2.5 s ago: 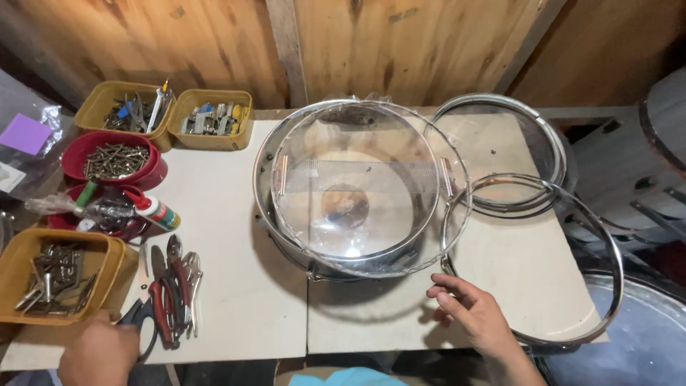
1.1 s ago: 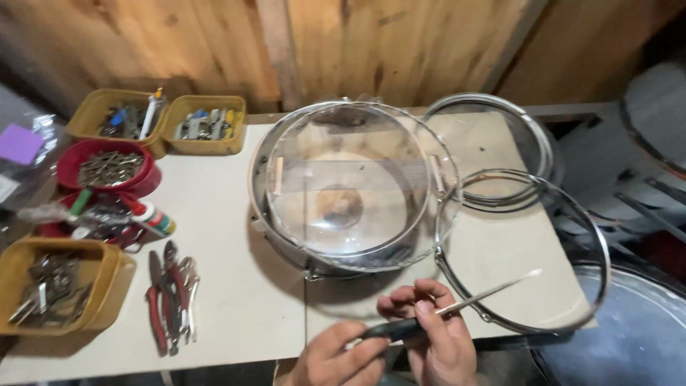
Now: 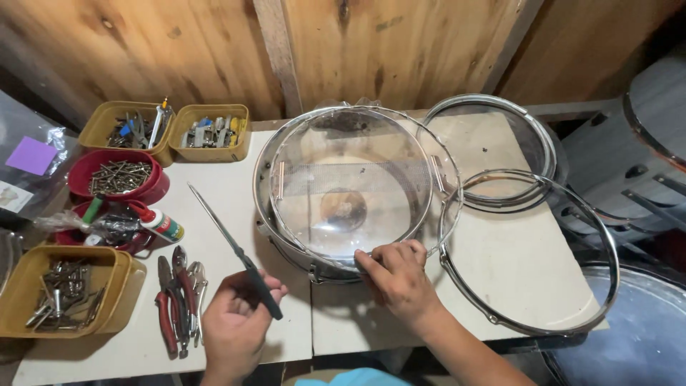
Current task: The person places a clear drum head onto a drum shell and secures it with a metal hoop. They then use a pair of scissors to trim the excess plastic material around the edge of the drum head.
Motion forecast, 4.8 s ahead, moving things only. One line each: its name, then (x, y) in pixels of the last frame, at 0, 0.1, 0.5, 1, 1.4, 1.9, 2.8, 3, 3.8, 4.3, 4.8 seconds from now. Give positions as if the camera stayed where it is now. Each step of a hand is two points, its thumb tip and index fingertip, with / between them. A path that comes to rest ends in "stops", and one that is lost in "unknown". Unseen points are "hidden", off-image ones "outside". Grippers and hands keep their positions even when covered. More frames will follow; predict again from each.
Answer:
black-handled scissors: (247, 264) (235, 258) (238, 263) (244, 261) (213, 259) (266, 268) (238, 291) stops
clear plastic drum head: (366, 189) (360, 187) (346, 181) (345, 183) (345, 181) (342, 184) (349, 181) stops
left hand: (281, 294)/(266, 278) (271, 295)/(256, 281) (254, 306)/(236, 281) (219, 313)/(209, 277) (196, 311)/(182, 277) (240, 314)/(231, 279) (233, 327)/(229, 317) (226, 300)/(210, 295) (117, 232)/(112, 224) (129, 235)/(109, 227) (121, 225)/(96, 229)
right hand: (367, 269)/(360, 252) (373, 263)/(359, 256) (410, 248)/(395, 240) (362, 270)/(363, 247) (385, 262)/(379, 259) (390, 261)/(385, 242) (398, 258)/(392, 237) stops

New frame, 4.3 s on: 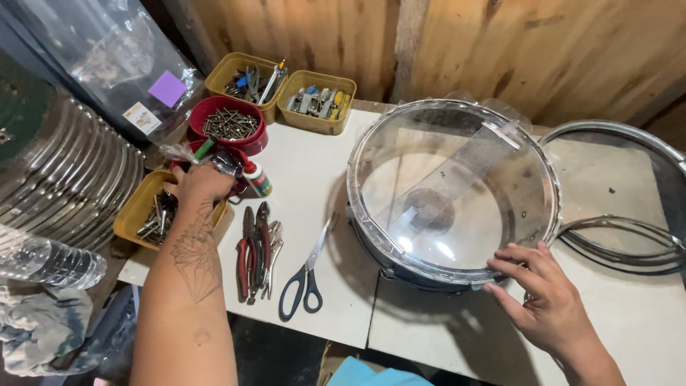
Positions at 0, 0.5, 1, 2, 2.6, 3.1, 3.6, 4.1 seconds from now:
small shiny metal bracket: hidden hidden (187, 164) hidden (169, 203) stops
left hand: (230, 183)/(214, 170) (225, 171)/(203, 169) (161, 167)/(174, 159) (180, 193)/(185, 189) (329, 242)/(286, 188) (322, 220)/(300, 175) (319, 214)/(307, 197) (334, 222)/(315, 176)

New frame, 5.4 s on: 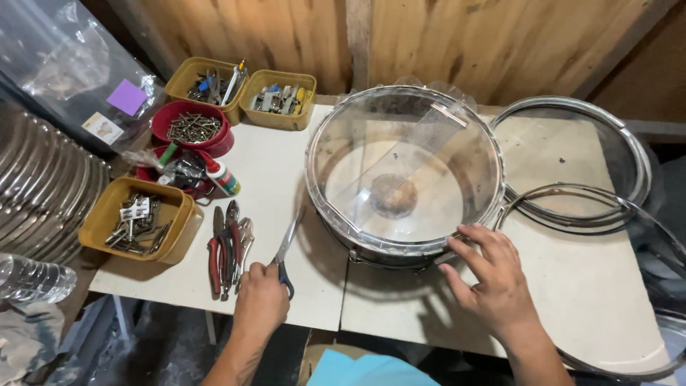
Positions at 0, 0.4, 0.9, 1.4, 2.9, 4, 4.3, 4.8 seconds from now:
black-handled scissors: (280, 257) (279, 258) (271, 265) (249, 219) (268, 196) (348, 243) (353, 237) (353, 227)
left hand: (282, 286)/(275, 269) (268, 289)/(269, 282) (259, 291)/(256, 303) (228, 277)/(223, 250) (288, 239)/(239, 203) (305, 267)/(315, 238) (307, 255)/(316, 233) (301, 239)/(300, 234)
right hand: (444, 265)/(451, 241) (458, 253)/(467, 230) (491, 252)/(495, 232) (452, 252)/(454, 230) (451, 252)/(448, 238) (438, 252)/(439, 241) (434, 253)/(438, 241) (434, 246)/(436, 239)

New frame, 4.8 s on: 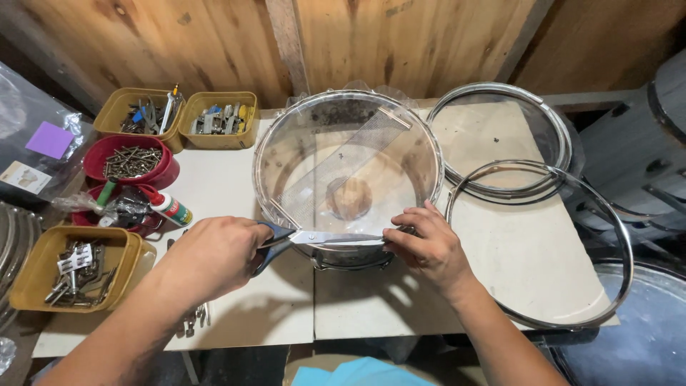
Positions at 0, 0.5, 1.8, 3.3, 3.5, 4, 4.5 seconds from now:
black-handled scissors: (302, 237) (303, 241) (304, 258) (330, 255) (332, 254) (332, 255) (340, 253)
left hand: (254, 259)/(252, 253) (258, 263)/(256, 259) (266, 288)/(261, 281) (299, 289)/(291, 275) (300, 291)/(290, 276) (304, 293)/(292, 274) (316, 289)/(306, 266)
right hand: (385, 241)/(386, 234) (385, 242)/(385, 236) (408, 235)/(409, 224) (414, 247)/(405, 218) (374, 258)/(371, 242) (363, 243)/(367, 243) (360, 239)/(364, 242)

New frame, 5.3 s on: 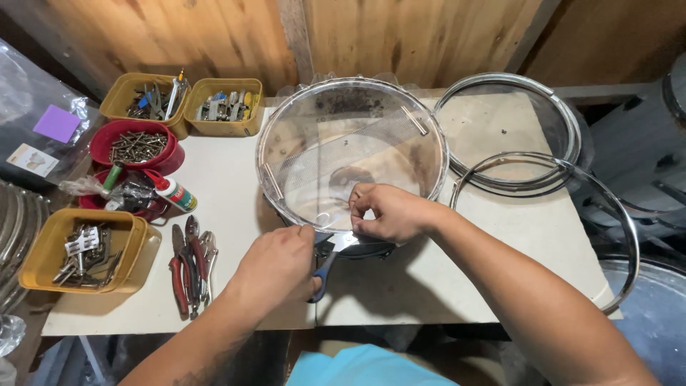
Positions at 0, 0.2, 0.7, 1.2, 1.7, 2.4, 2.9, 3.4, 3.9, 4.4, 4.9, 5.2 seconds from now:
black-handled scissors: (339, 242) (337, 242) (304, 235) (302, 240) (321, 245) (297, 228) (301, 224) (298, 224) (297, 228) (299, 233) (305, 236) (299, 235)
left hand: (316, 285)/(303, 249) (305, 284)/(298, 250) (268, 263)/(263, 247) (265, 268)/(262, 252) (290, 280)/(281, 258) (260, 254)/(262, 234) (257, 246)/(270, 225) (254, 244)/(259, 232) (256, 249)/(267, 229) (255, 254)/(264, 233) (259, 262)/(267, 240) (254, 262)/(265, 236)
right hand: (352, 229)/(362, 227) (352, 228)/(362, 227) (349, 212)/(350, 213) (337, 243)/(341, 237) (340, 234)/(345, 229) (320, 227)/(321, 216) (317, 218)/(322, 217) (319, 210)/(324, 213) (315, 220)/(321, 223) (317, 216)/(322, 219) (319, 216)/(325, 219) (319, 210)/(324, 213)

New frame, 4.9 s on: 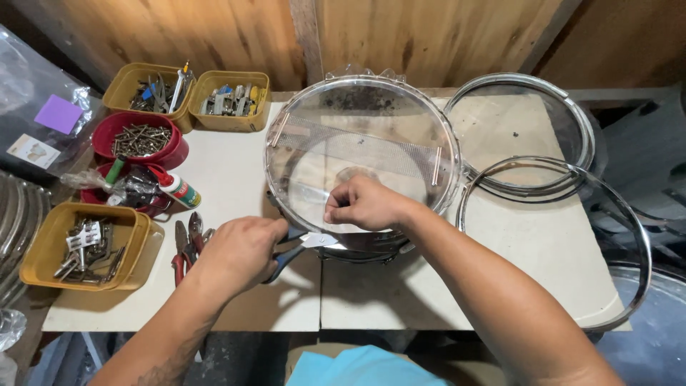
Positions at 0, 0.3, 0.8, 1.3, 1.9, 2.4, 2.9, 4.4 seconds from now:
black-handled scissors: (312, 239) (306, 238) (284, 238) (285, 235) (296, 240) (304, 238) (302, 240) (294, 239)
left hand: (265, 264)/(274, 243) (260, 265)/(272, 239) (234, 262)/(245, 243) (236, 252)/(249, 239) (249, 260)/(256, 246) (259, 258)/(268, 244) (258, 264)/(264, 248) (253, 263)/(259, 243)
right hand: (328, 220)/(334, 223) (328, 213)/(333, 216) (325, 216)/(331, 220) (329, 214)/(333, 217) (328, 209)/(331, 211) (329, 207)/(331, 210) (327, 213)/(336, 207) (337, 218)/(340, 221)

